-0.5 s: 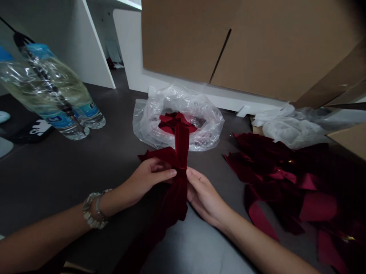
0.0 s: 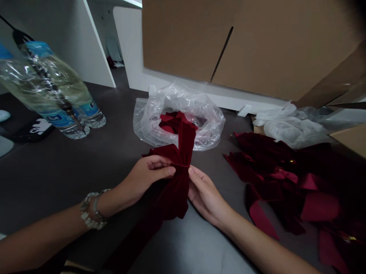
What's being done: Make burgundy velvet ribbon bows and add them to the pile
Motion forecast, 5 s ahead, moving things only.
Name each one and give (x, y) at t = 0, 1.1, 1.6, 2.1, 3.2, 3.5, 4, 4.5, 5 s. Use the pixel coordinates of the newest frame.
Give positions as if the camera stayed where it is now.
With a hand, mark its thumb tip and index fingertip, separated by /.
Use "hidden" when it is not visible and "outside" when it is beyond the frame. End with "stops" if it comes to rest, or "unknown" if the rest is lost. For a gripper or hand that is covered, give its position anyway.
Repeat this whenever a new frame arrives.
burgundy velvet bow with wrapped center: (182, 170) (180, 171) (179, 171) (179, 168) (180, 168) (179, 168) (178, 169) (178, 171) (180, 177)
left hand: (177, 170)/(175, 166) (177, 173)/(174, 169) (176, 173)/(175, 166) (174, 168)/(172, 162) (174, 168)/(174, 161) (173, 168)/(173, 161) (173, 168)/(171, 163) (174, 171)/(172, 167) (176, 176)/(179, 174)
right hand: (187, 168)/(177, 168) (184, 171)/(188, 169) (184, 173)/(189, 174) (188, 171)/(187, 166) (188, 173)/(188, 167) (186, 173)/(187, 169) (182, 172)/(181, 173) (180, 173)/(179, 172) (182, 177)/(174, 172)

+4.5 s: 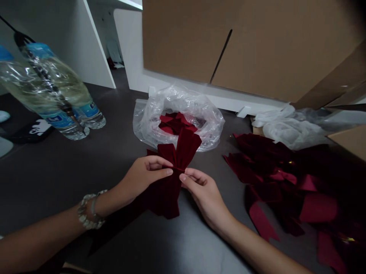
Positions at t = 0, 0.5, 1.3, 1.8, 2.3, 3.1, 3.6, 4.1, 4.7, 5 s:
burgundy velvet bow with wrapped center: (177, 172) (179, 178) (171, 172) (174, 176) (173, 184) (176, 188) (176, 186) (177, 184) (175, 180) (176, 177)
left hand: (173, 172)/(172, 168) (176, 177)/(178, 175) (172, 166)/(176, 160) (178, 182)/(178, 170) (178, 195)/(188, 182) (180, 201)/(182, 195) (180, 199)/(182, 196) (180, 194)/(185, 194) (177, 180)/(185, 177) (176, 177)/(182, 172)
right hand: (180, 175)/(178, 173) (182, 178)/(173, 173) (178, 177)/(178, 172) (208, 152)/(207, 148) (179, 185)/(172, 178) (178, 183)/(175, 182) (178, 179)/(175, 180) (179, 179)/(176, 179) (186, 189)/(177, 182) (187, 189)/(180, 186)

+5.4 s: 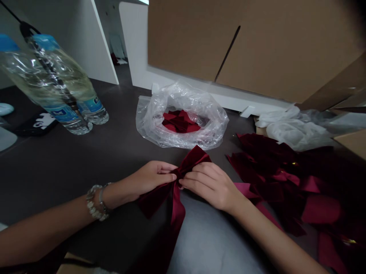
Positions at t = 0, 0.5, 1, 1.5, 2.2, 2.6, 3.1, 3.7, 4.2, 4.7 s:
burgundy velvet bow with wrapped center: (178, 176) (178, 182) (177, 180) (176, 182) (179, 181) (176, 181) (179, 177) (179, 176) (119, 172) (95, 141)
left hand: (180, 178)/(187, 173) (181, 181)/(183, 192) (180, 183)/(185, 188) (178, 191)/(190, 184) (183, 179)/(187, 187) (175, 187)/(182, 191) (179, 178)/(186, 174) (180, 175)/(180, 184) (114, 168)/(120, 182) (93, 140)/(100, 146)
right hand: (188, 186)/(181, 181) (181, 198)/(176, 189) (182, 185)/(175, 181) (182, 184)/(177, 182) (182, 183)/(179, 180) (181, 181)/(179, 183) (179, 190)/(179, 159) (181, 181)/(183, 178) (125, 160)/(135, 168) outside

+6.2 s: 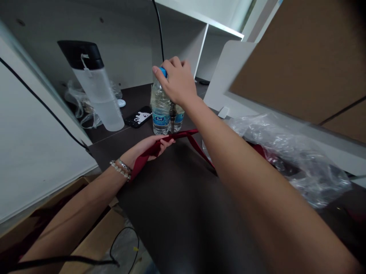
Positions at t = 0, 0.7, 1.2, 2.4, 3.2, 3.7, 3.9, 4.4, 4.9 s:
burgundy velvet bow with wrapped center: (171, 137) (173, 162) (177, 209) (171, 139) (169, 139) (171, 145) (173, 164) (217, 228) (205, 226)
left hand: (167, 137)/(175, 138) (171, 164)/(174, 165) (162, 221)/(183, 216) (168, 139)/(172, 142) (165, 140)/(171, 140) (168, 145)/(171, 147) (172, 166)/(176, 165) (201, 226)/(225, 226) (214, 254)/(209, 228)
right hand: (153, 65)/(160, 73) (153, 67)/(160, 73) (154, 66)/(161, 71) (152, 67)/(161, 69) (154, 69)/(160, 68) (162, 60)/(165, 51) (179, 155)/(178, 139) outside/(227, 245) (242, 239)/(236, 239)

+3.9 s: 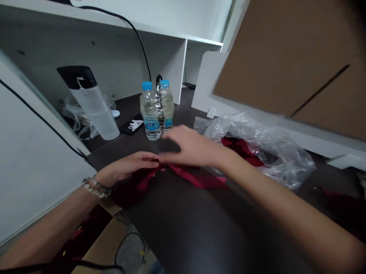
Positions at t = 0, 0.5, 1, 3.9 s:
burgundy velvet bow with wrapped center: (162, 162) (203, 212) (195, 214) hidden
left hand: (163, 165)/(167, 163) (190, 213)/(210, 211) (203, 236)/(199, 216) (273, 259)/(270, 258)
right hand: (164, 153)/(164, 140) (224, 262)/(212, 225) (227, 222)/(223, 222) unknown

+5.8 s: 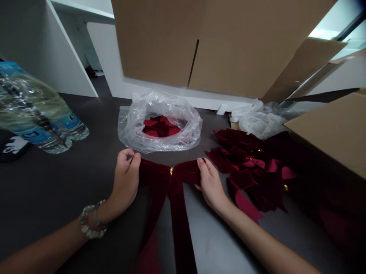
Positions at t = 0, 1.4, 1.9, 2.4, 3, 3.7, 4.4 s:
left hand: (141, 155)/(139, 153) (151, 182)/(149, 177) (149, 176)/(143, 176) (149, 175)/(142, 177) (149, 175)/(140, 176) (150, 175)/(155, 170) (158, 174)/(157, 172)
right hand: (198, 157)/(198, 167) (200, 181)/(199, 177) (203, 177)/(205, 179) (204, 177)/(206, 180) (206, 173)/(208, 170) (203, 178)/(198, 172) (195, 178)/(190, 173)

